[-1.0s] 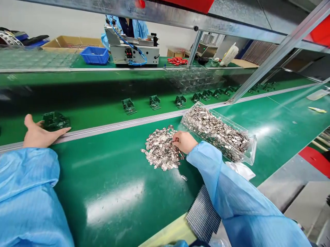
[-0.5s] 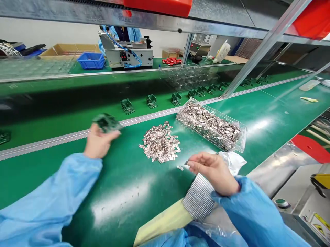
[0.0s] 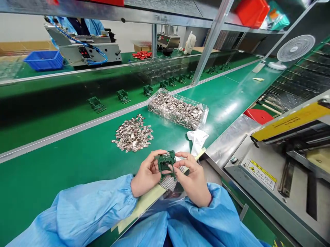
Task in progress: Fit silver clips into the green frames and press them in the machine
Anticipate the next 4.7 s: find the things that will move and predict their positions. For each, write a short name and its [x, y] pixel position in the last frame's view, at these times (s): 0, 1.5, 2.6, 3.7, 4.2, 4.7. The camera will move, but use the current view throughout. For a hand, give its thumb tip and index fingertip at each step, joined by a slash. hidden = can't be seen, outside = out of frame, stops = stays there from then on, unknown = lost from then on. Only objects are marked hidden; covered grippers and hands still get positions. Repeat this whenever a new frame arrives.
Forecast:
green plastic frame: [166, 165] [172, 172] [177, 165] [181, 169] [211, 184] outside
left hand: [172, 175]/[166, 152] [170, 174]/[170, 161] [176, 169]/[175, 155] [175, 171]/[177, 158] [205, 182]/[208, 165] outside
right hand: [173, 166]/[172, 169] [175, 170]/[177, 173] [177, 187]/[174, 194] [181, 170]/[180, 173] [215, 199]/[224, 171] unknown

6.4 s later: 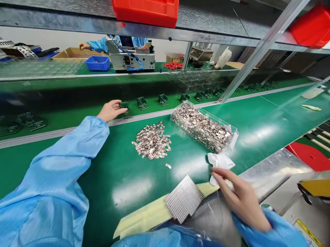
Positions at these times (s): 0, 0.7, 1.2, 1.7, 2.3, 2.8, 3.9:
green plastic frame: [31, 121] [31, 121] [39, 114] [59, 112] [177, 180] [183, 187] [181, 185]
small silver clip: hidden hidden [158, 133] [165, 148] [190, 187] [189, 203] [187, 202]
right hand: [217, 178]/[212, 173] [156, 131]/[156, 132] [158, 131]/[161, 134] [164, 151]/[166, 149] [192, 194]/[189, 186] [194, 211]/[184, 199] [190, 207]/[184, 204]

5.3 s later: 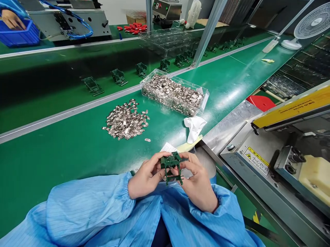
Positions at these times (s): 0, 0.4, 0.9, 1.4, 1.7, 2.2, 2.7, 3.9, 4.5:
green plastic frame: [172, 167] [169, 167] [168, 165] [169, 171] [174, 176] [175, 178] [177, 148] [179, 154] [322, 222]
left hand: [169, 170]/[171, 156] [166, 169]/[168, 156] [164, 170]/[165, 157] [169, 175]/[168, 162] [179, 184]/[175, 167] [179, 186]/[177, 170] [178, 154]/[176, 142] [175, 157]/[176, 147] [293, 203]/[309, 173]
right hand: [175, 169]/[174, 173] [172, 168]/[171, 170] [170, 165]/[169, 168] [172, 173]/[175, 175] [183, 181]/[184, 180] [185, 182]/[186, 181] [174, 166]/[170, 175] [177, 155]/[177, 158] outside

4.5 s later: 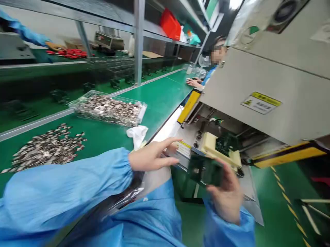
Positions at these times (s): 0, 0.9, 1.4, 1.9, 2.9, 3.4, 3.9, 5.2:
green plastic frame: [226, 144] [167, 156] [168, 157] outside [2, 113] stops
green plastic frame: [205, 170] [227, 143] stops
green plastic frame: hidden hidden hidden hidden hidden [26, 166] [67, 176] [113, 156]
small silver clip: hidden hidden hidden hidden [84, 129] [68, 167] hidden hidden
left hand: [179, 164]/[187, 142] [165, 160]/[170, 146] [168, 161]/[174, 149] [3, 119]/outside outside [60, 177]/[49, 159] [79, 183]/[78, 166] [118, 157]/[116, 148]
right hand: [209, 182]/[217, 160] [246, 163]/[263, 154] unknown

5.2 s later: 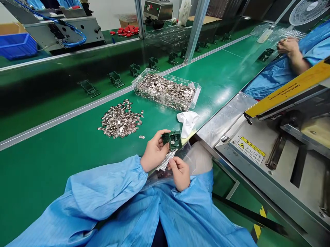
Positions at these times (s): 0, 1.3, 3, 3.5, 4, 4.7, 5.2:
green plastic frame: hidden outside [224, 158] [225, 146] [71, 92] [73, 97] [73, 97]
green plastic frame: [172, 141] [173, 146] outside stops
small silver clip: hidden hidden hidden hidden hidden [128, 104] [137, 117]
left hand: [174, 142]/[169, 131] [168, 148]/[171, 137] [222, 156]/[228, 155] [222, 145]/[229, 146] [67, 89]/[68, 89] outside [28, 121]/[4, 117]
right hand: [169, 158]/[167, 166] [173, 145]/[178, 144] unknown

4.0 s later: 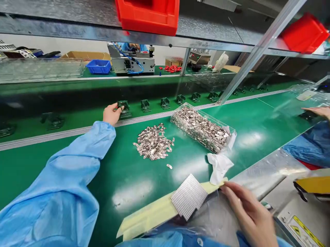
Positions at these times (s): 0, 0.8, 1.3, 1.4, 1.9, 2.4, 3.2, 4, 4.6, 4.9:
green plastic frame: [53, 121] [53, 121] [74, 117] [100, 123] [168, 179] [173, 192] [201, 182] [204, 185] [209, 196] [230, 218]
small silver clip: hidden [162, 129] [175, 150] [173, 162] [173, 181] hidden hidden hidden hidden hidden
left hand: [125, 108]/[124, 107] [55, 129]/[20, 118] [89, 124]/[77, 116] [109, 131]/[101, 123] [168, 189]/[168, 170] [170, 191]/[172, 180] [200, 187]/[194, 174] [201, 189]/[199, 174] [202, 197]/[205, 185] [223, 217]/[225, 201]
right hand: [225, 194]/[223, 185] [163, 129]/[162, 129] [178, 158]/[179, 152] [174, 165]/[175, 162] [171, 183]/[171, 184] [177, 191]/[177, 194] [203, 210]/[196, 213] [211, 208]/[206, 205] [208, 196]/[211, 200] [230, 238]/[243, 207]

